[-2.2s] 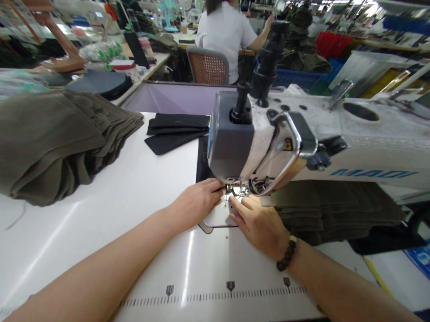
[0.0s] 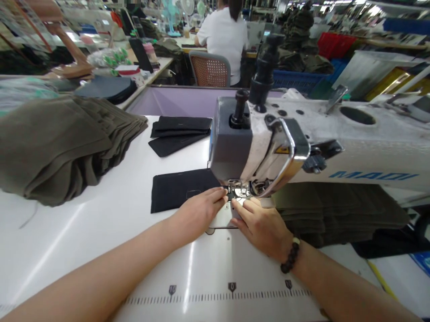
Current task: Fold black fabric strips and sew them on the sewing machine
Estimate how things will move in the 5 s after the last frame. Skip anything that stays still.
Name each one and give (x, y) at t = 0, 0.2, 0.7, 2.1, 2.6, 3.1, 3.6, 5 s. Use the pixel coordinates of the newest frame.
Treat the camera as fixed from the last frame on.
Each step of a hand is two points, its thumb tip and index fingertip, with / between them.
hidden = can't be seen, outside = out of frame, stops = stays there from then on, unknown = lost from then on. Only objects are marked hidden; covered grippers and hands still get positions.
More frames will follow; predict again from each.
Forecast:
black fabric strip: (187, 188) (186, 182) (182, 181) (182, 153) stops
olive fabric piece: hidden hidden hidden (318, 192) (316, 194) (312, 191) (379, 213) (146, 227)
left hand: (221, 210)/(229, 201) (222, 201)/(227, 198) (223, 205)/(228, 196) (199, 272)/(220, 259) (200, 274)/(221, 260) unknown
right hand: (232, 219)/(231, 202) (233, 219)/(231, 203) (234, 219)/(230, 204) (291, 201)/(283, 205) (290, 202)/(285, 208) (296, 197)/(291, 203) (407, 267)/(379, 255) (244, 249)/(238, 241)

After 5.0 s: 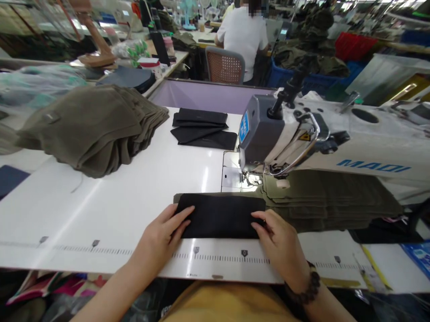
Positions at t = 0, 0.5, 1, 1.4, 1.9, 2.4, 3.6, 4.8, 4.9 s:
black fabric strip: (220, 216) (216, 214) (213, 214) (212, 213) (215, 214) (216, 216) (213, 210) (228, 186) (229, 184)
left hand: (186, 220)/(190, 204) (185, 219)/(186, 204) (182, 221)/(186, 205) (182, 221)/(187, 204) (185, 218)/(188, 205) (183, 215)/(186, 207) (220, 217)/(216, 203) (234, 191)/(236, 179) (236, 191)/(238, 181)
right hand: (257, 223)/(251, 217) (256, 215)/(249, 209) (254, 213)/(248, 208) (254, 212)/(248, 207) (254, 211)/(248, 205) (253, 213)/(249, 206) (219, 224)/(224, 207) (245, 216)/(240, 208) (246, 214)/(242, 205)

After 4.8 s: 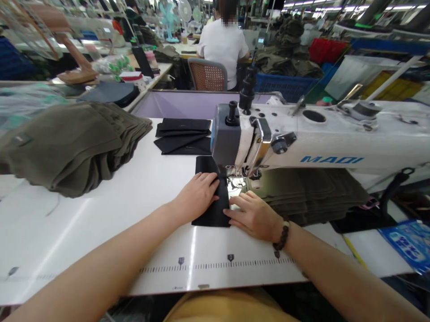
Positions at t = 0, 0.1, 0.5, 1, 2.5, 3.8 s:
black fabric strip: (212, 191) (212, 190) (215, 177) stops
left hand: (219, 197)/(220, 184) (221, 196)/(222, 185) (225, 192)/(224, 184) (225, 190)/(225, 181) (226, 206)/(225, 205) (225, 204)/(226, 203)
right hand: (229, 220)/(225, 213) (230, 219)/(226, 210) (230, 213)/(228, 199) (230, 212)/(228, 197) (229, 213)/(230, 206) (233, 180)/(237, 181)

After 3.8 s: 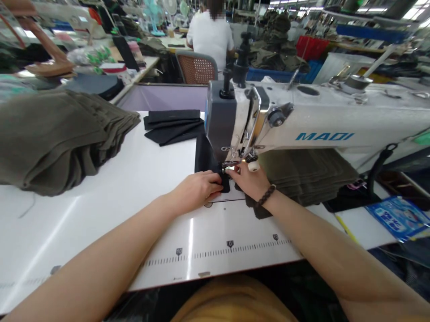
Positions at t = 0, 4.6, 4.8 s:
black fabric strip: (209, 165) (182, 201) (182, 201)
left hand: (222, 192)/(223, 192) (177, 156)/(186, 157) (175, 158)/(184, 158)
right hand: (229, 169)/(233, 170) (235, 184)/(227, 176) (230, 179)/(223, 171)

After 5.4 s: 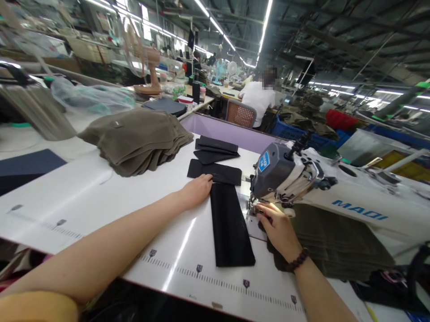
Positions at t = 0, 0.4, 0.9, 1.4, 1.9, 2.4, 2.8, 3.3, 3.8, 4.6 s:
left hand: (209, 185)/(212, 186) (227, 215)/(231, 205) (234, 224)/(240, 216) (250, 226)/(250, 218) (248, 227)/(250, 217) (249, 227)/(250, 216) (251, 227)/(253, 219) (253, 227)/(257, 220) (220, 187)/(219, 182) (207, 173)/(208, 171)
right hand: (259, 213)/(253, 207) (260, 212)/(254, 205) (263, 207)/(258, 208) (258, 201)/(255, 203) (261, 209)/(257, 211) (264, 212)/(260, 212) (266, 201)/(265, 206) (266, 205)/(267, 205) (267, 210)/(270, 215) (241, 261)/(235, 245)

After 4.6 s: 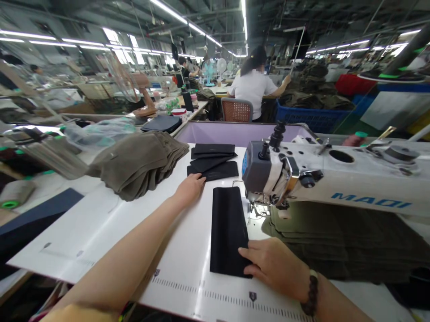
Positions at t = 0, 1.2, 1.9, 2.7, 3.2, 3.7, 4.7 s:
black fabric strip: (229, 227) (236, 212) (235, 210) (240, 198) (240, 200) stops
left hand: (204, 182)/(206, 179) (241, 232)/(244, 218) (242, 232)/(245, 219) (249, 220)/(250, 206) (245, 224)/(248, 209) stops
right hand: (245, 271)/(239, 254) (287, 249)/(278, 249) (359, 118)/(377, 119) unknown

